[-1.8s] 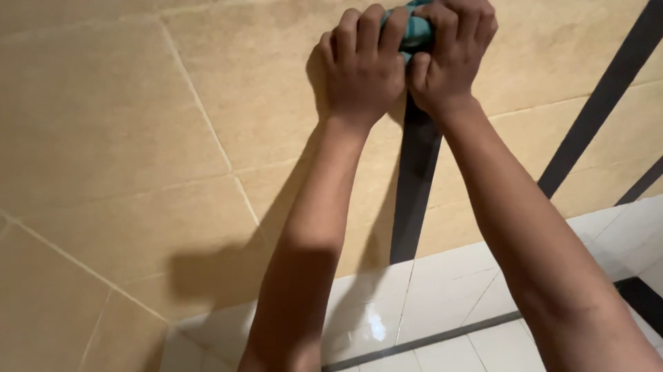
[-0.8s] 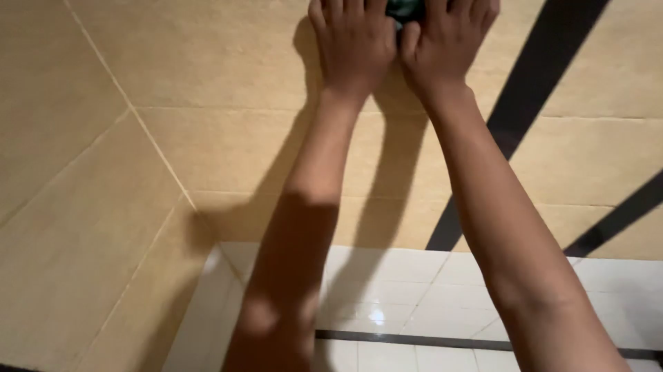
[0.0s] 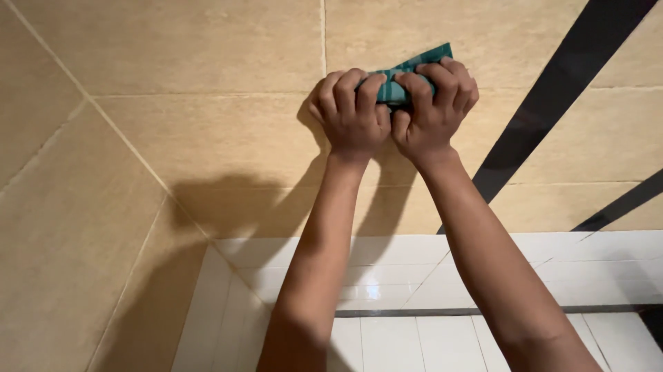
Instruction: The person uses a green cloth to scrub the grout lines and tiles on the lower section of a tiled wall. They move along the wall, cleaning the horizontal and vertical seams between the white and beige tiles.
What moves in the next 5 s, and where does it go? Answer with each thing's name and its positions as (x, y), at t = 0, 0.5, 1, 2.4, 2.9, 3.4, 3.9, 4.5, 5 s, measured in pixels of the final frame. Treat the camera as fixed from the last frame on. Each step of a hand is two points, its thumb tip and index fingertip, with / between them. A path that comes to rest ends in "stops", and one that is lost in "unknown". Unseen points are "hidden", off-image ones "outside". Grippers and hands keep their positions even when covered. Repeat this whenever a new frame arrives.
green striped cloth: (395, 87) (386, 110) (384, 135) (485, 11) (493, 77) outside outside (592, 54) (592, 119)
left hand: (377, 94)/(379, 74) (373, 117)/(375, 100) (371, 134)/(370, 125) (480, 10)/outside (480, 83)/(484, 59) (532, 20)/outside outside (572, 74)/(602, 30) (557, 133)/(589, 104)
right hand: (404, 100)/(401, 75) (397, 125)/(395, 100) (387, 147)/(386, 126) (484, 28)/outside (492, 96)/(504, 57) (595, 4)/outside outside (569, 86)/(616, 36) (610, 134)/(615, 101)

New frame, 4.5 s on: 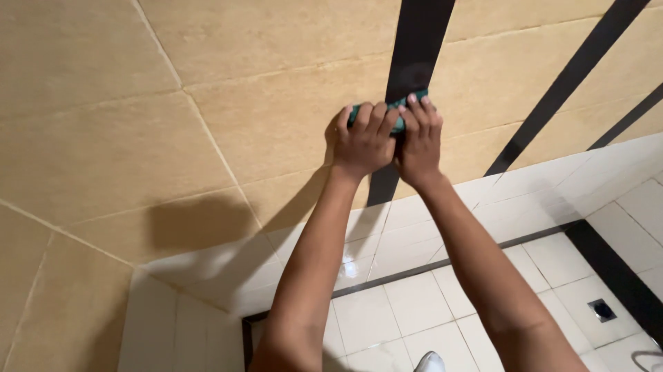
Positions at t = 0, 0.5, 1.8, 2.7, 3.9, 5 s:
green striped cloth: (395, 116) (413, 147) (368, 93) (371, 99) (366, 44) outside
left hand: (388, 127)/(393, 105) (399, 157)/(408, 139) (364, 105)/(358, 79) (366, 117)/(363, 91) (359, 56)/(357, 24) outside
right hand: (391, 133)/(403, 105) (426, 154)/(419, 137) (373, 105)/(371, 77) (375, 115)/(375, 86) (373, 55)/(372, 25) (453, 7)/outside

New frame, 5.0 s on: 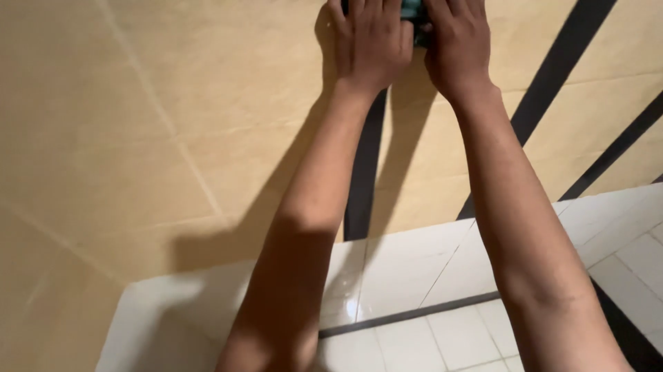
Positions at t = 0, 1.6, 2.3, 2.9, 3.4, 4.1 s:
green striped cloth: (413, 12) hidden (566, 86) (524, 96) (513, 82) (506, 160)
left hand: (399, 15)/outside (598, 6)/(567, 20) (560, 101)/(575, 65) (503, 111)/(515, 78) (506, 89)/(508, 60) (499, 166)/(503, 152)
right hand: (429, 25)/outside (594, 34)/(602, 17) (571, 110)/(585, 58) (527, 119)/(539, 76) (513, 100)/(521, 63) (508, 172)/(515, 148)

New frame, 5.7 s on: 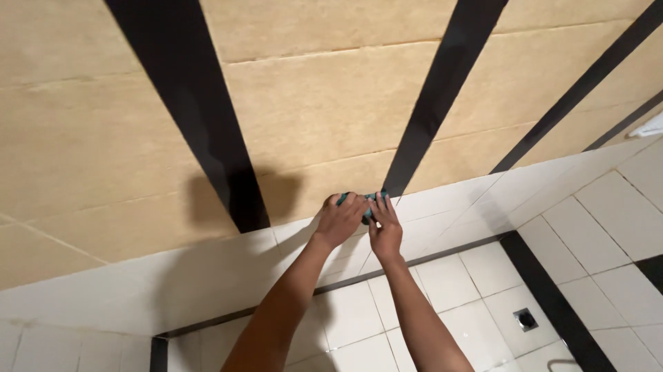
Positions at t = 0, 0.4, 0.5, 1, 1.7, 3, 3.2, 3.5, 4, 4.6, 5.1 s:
green striped cloth: (368, 205) (362, 162) (348, 121) (308, 8) (300, 42) (331, 146) (334, 161) (330, 170) (315, 176) (309, 184) (307, 170)
left hand: (359, 214)/(368, 201) (353, 169)/(353, 154) (342, 132)/(338, 111) (298, 16)/outside (295, 54)/(287, 13) (328, 160)/(325, 137) (331, 172)/(327, 154) (327, 181)/(324, 161) (309, 189)/(309, 173) (300, 197)/(303, 180) (290, 181)/(300, 161)
right hand: (371, 218)/(369, 198) (375, 174)/(365, 150) (365, 139)/(353, 107) (313, 28)/outside (300, 63)/(308, 21) (332, 164)/(339, 135) (335, 178)/(339, 149) (330, 186)/(335, 160) (319, 192)/(318, 168) (302, 204)/(311, 177) (317, 182)/(309, 158)

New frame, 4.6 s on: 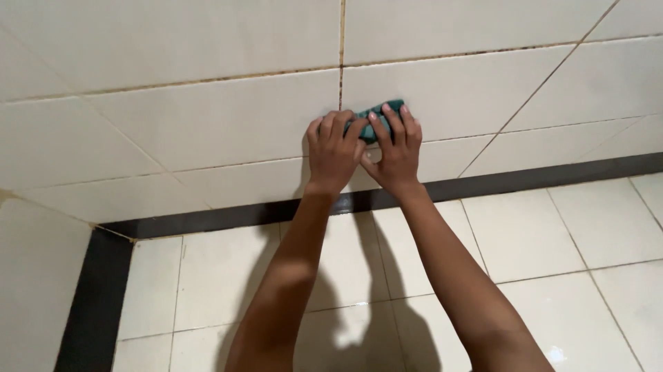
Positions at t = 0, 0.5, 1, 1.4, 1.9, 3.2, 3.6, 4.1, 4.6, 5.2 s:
green striped cloth: (368, 124) (366, 108) (368, 99) (358, 157) (363, 130) (370, 127) (371, 117) (365, 143) (361, 154) (361, 160)
left hand: (358, 138)/(362, 120) (348, 122)/(359, 99) (346, 112)/(362, 91) (341, 164)/(352, 151) (341, 139)/(360, 120) (347, 134)/(365, 119) (351, 126)/(365, 112) (345, 150)/(359, 140) (342, 161)/(355, 149) (345, 167)/(357, 155)
right hand: (361, 147)/(371, 117) (377, 122)/(369, 94) (379, 111)/(375, 89) (369, 160)/(361, 150) (373, 141)/(368, 124) (379, 137)/(374, 120) (389, 124)/(374, 107) (375, 152)/(368, 137) (367, 163)/(361, 147) (370, 169)/(360, 155)

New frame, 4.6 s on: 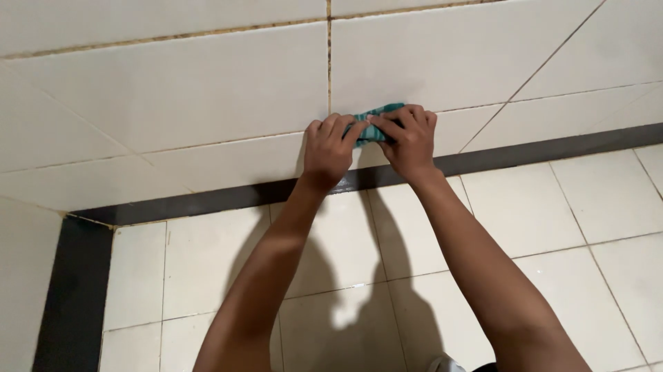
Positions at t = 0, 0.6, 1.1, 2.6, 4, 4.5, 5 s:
green striped cloth: (370, 126) (369, 134) (383, 89) (415, 120) (459, 185) (461, 172) (467, 128)
left hand: (349, 135)/(364, 121) (352, 142)/(365, 128) (355, 95)/(379, 80) (403, 127)/(413, 111) (442, 198)/(450, 174) (442, 179)/(450, 163) (449, 150)/(456, 119)
right hand: (376, 136)/(370, 119) (379, 144)/(368, 128) (398, 98)/(387, 80) (417, 133)/(421, 108) (474, 189)/(466, 173) (469, 178)/(466, 162) (462, 145)/(460, 126)

